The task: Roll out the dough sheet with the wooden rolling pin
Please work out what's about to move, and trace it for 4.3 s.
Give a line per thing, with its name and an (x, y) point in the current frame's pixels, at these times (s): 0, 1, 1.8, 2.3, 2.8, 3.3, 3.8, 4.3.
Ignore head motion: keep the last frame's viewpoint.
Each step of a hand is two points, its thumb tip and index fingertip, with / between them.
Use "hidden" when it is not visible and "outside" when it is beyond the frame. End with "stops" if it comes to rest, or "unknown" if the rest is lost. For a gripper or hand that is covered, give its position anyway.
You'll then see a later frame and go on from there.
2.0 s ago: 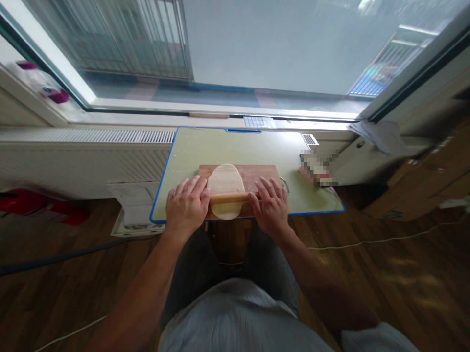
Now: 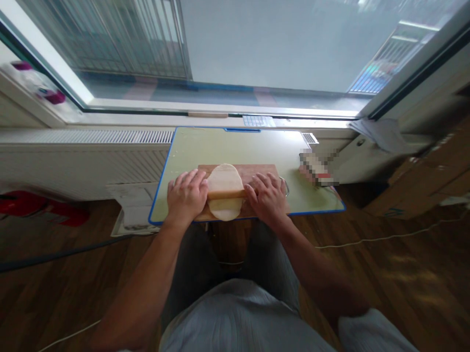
wooden rolling pin: (227, 195) (228, 194) (226, 187) (226, 182) (226, 181) (226, 187) (229, 185) (229, 178)
left hand: (205, 181)/(206, 173) (207, 192)/(203, 177) (205, 177)/(205, 169) (205, 169)/(207, 165) (205, 166)/(207, 163) (206, 180)/(207, 172) (217, 183)/(214, 172) (215, 169)/(214, 165)
right hand: (247, 185)/(251, 178) (249, 194)/(250, 180) (245, 179)/(246, 174) (242, 171)/(244, 173) (243, 166)/(245, 164) (243, 186)/(248, 174) (243, 182)/(249, 173) (241, 171)/(244, 172)

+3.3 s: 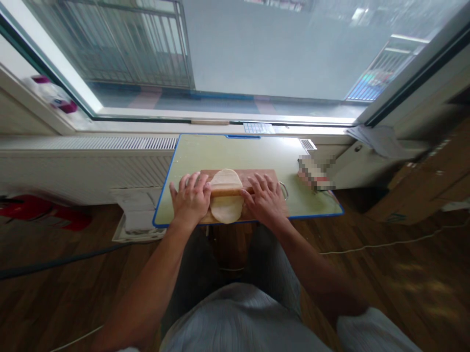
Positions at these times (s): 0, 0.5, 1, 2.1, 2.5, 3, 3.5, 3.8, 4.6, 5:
wooden rolling pin: (227, 192) (230, 189) (230, 183) (229, 174) (228, 171) (229, 173) (229, 177) (229, 180) (227, 187) (227, 192)
left hand: (208, 184)/(209, 176) (218, 187)/(216, 176) (216, 174)/(215, 170) (219, 162)/(216, 161) (217, 157)/(214, 159) (215, 162)/(214, 164) (216, 169)/(216, 171) (217, 176)/(215, 171) (209, 166)/(209, 162) (209, 176)/(208, 169)
right hand: (244, 190)/(248, 179) (244, 187)/(249, 178) (242, 175)/(244, 176) (241, 159)/(243, 165) (237, 158)/(242, 161) (240, 163)/(241, 164) (239, 170)/(243, 174) (242, 177)/(245, 171) (243, 170)/(246, 166) (245, 179)/(246, 177)

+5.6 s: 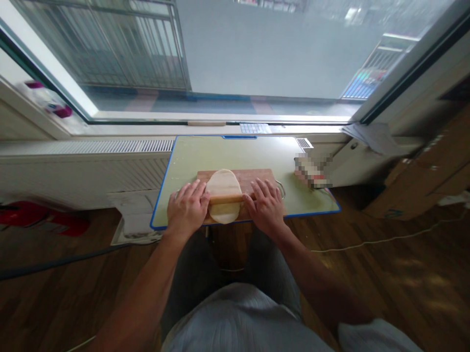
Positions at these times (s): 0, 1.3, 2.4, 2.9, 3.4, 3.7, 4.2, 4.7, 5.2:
wooden rolling pin: (226, 199) (226, 211) (223, 200) (225, 204) (227, 200) (227, 195) (225, 185) (226, 183) (229, 189)
left hand: (208, 193)/(206, 184) (199, 205)/(199, 197) (200, 186)/(200, 181) (205, 203)/(200, 188) (208, 196)/(200, 182) (207, 185)/(206, 177) (209, 169)/(208, 167) (211, 169)/(209, 170) (212, 189)/(211, 179)
right hand: (246, 195)/(251, 183) (253, 207)/(254, 197) (246, 188)/(248, 183) (247, 199)/(253, 186) (247, 198)/(254, 185) (245, 187)/(250, 180) (242, 174)/(242, 175) (242, 172)/(240, 172) (243, 188)/(243, 179)

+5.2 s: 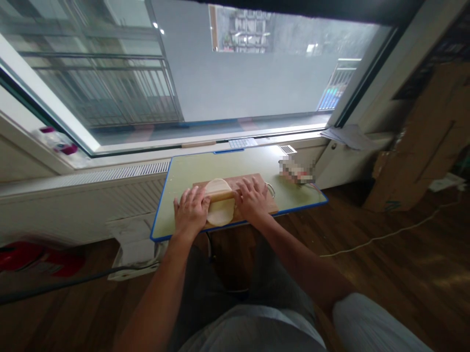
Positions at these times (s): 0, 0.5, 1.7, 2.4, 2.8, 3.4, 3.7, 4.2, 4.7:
wooden rolling pin: (223, 196) (223, 197) (222, 188) (221, 183) (220, 182) (220, 184) (218, 184) (219, 185) (220, 188)
left hand: (207, 197)/(205, 189) (206, 205)/(207, 193) (207, 186)/(208, 180) (205, 174)/(208, 177) (205, 173)/(207, 176) (205, 173)/(205, 174) (205, 174)/(204, 174) (206, 175)/(205, 175) (206, 182)/(207, 181)
right hand: (235, 192)/(235, 184) (235, 207)/(236, 192) (227, 189)/(234, 177) (223, 175)/(230, 173) (225, 175)/(227, 174) (223, 176)/(229, 176) (223, 175)/(229, 175) (224, 177)/(228, 177) (226, 185)/(231, 178)

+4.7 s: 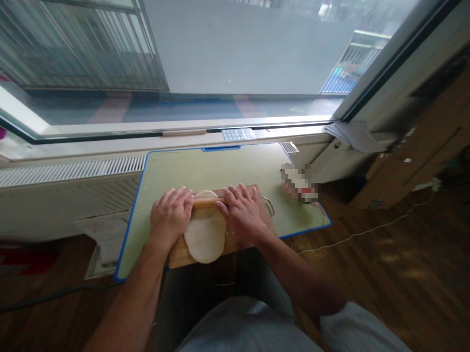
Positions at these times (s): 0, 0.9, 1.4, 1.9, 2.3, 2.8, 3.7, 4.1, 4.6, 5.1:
wooden rolling pin: (209, 203) (209, 195) (207, 190) (210, 199) (212, 205) (214, 212) (212, 212) (211, 204) (211, 196) (211, 202)
left hand: (191, 197)/(192, 191) (199, 197)/(195, 192) (192, 177)/(192, 177) (194, 191)/(194, 187) (194, 204)/(192, 193) (194, 223)/(191, 205) (193, 210)/(194, 198) (193, 194)/(193, 187) (190, 182)/(192, 179) (193, 191)/(194, 184)
right hand: (216, 203)/(223, 190) (222, 191)/(225, 189) (216, 182)/(220, 181) (218, 195)/(226, 185) (224, 208)/(229, 191) (226, 226)/(232, 203) (225, 210)/(230, 195) (222, 196)/(227, 191) (221, 181)/(224, 178) (222, 194)/(227, 193)

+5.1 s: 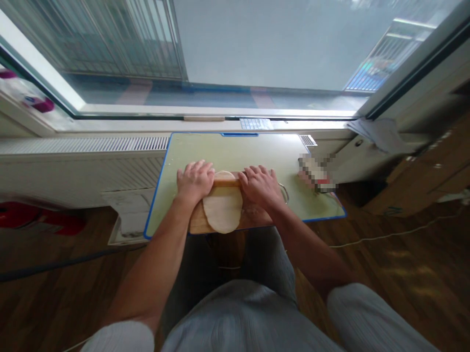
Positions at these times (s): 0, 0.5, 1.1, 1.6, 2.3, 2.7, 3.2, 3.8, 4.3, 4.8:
wooden rolling pin: (228, 182) (229, 193) (232, 203) (228, 190) (231, 198) (231, 207) (231, 206) (263, 172) (263, 172) (249, 165)
left hand: (212, 170)/(213, 165) (212, 186)/(210, 175) (209, 215)/(207, 196) (209, 181)/(210, 174) (211, 205)/(209, 189) (211, 224)/(212, 206) (212, 208)/(212, 199) (222, 175)/(222, 171) (224, 173)/(223, 171) (223, 182)/(221, 168)
right hand: (240, 174)/(244, 176) (243, 193)/(246, 179) (245, 220)/(250, 197) (240, 186)/(243, 175) (244, 206)/(247, 189) (250, 225)/(250, 203) (248, 208)/(246, 200) (274, 185)/(275, 183) (274, 186)/(275, 184) (264, 169)/(261, 165)

